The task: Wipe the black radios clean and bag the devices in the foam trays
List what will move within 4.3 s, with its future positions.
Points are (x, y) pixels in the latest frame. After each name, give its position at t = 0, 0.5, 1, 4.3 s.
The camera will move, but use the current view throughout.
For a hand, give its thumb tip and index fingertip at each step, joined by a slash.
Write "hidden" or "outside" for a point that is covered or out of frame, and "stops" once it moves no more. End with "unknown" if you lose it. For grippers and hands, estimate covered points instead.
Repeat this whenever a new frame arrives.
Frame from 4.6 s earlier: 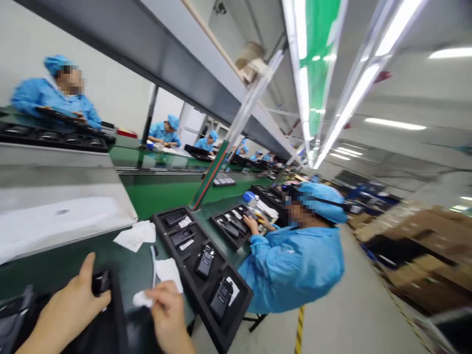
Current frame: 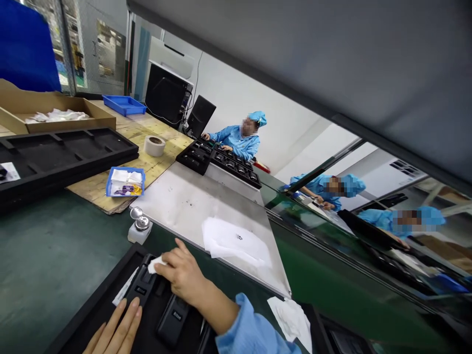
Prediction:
crumpled white wipe: (156, 265) (154, 265) (139, 262) (246, 328)
right hand: (157, 267)/(149, 267) (158, 265)/(151, 266) (149, 266)/(142, 267) (257, 332)/(242, 330)

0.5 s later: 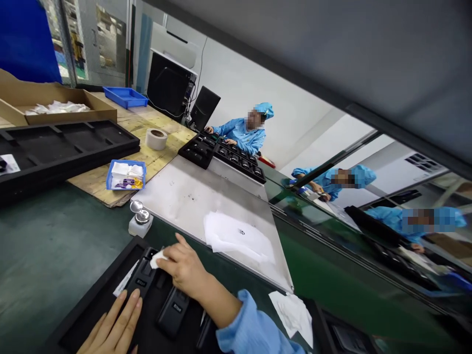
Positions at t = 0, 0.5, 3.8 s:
crumpled white wipe: (157, 260) (142, 256) (251, 320)
right hand: (161, 259)/(154, 260) (152, 260)/(145, 262) (262, 323)/(246, 322)

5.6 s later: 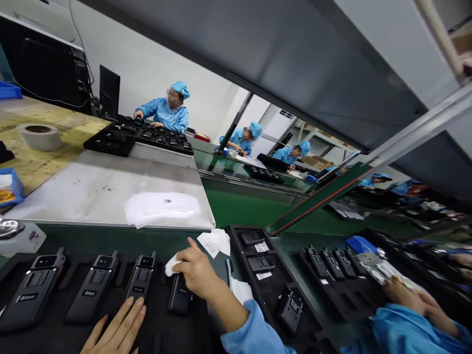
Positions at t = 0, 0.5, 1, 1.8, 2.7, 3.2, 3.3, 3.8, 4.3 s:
crumpled white wipe: (173, 265) (182, 262) (177, 261) (183, 260) (185, 303) (180, 288) (178, 301) (186, 295) (138, 292)
right hand: (183, 263)/(172, 271) (191, 262)/(181, 264) (188, 265)/(180, 269) (191, 264)/(183, 269) (191, 302)/(178, 296) (192, 299)/(180, 292) (188, 301)/(175, 296) (195, 300)/(180, 296) (145, 298)/(130, 298)

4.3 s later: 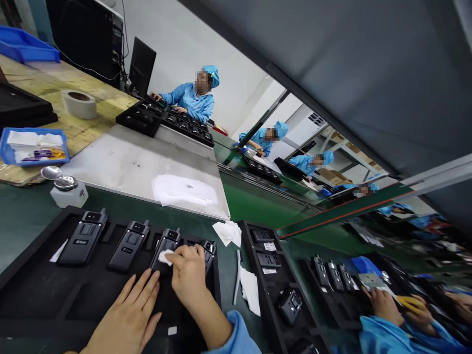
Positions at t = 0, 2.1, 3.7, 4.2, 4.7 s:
crumpled white wipe: (166, 257) hidden (163, 257) (120, 261) (113, 254)

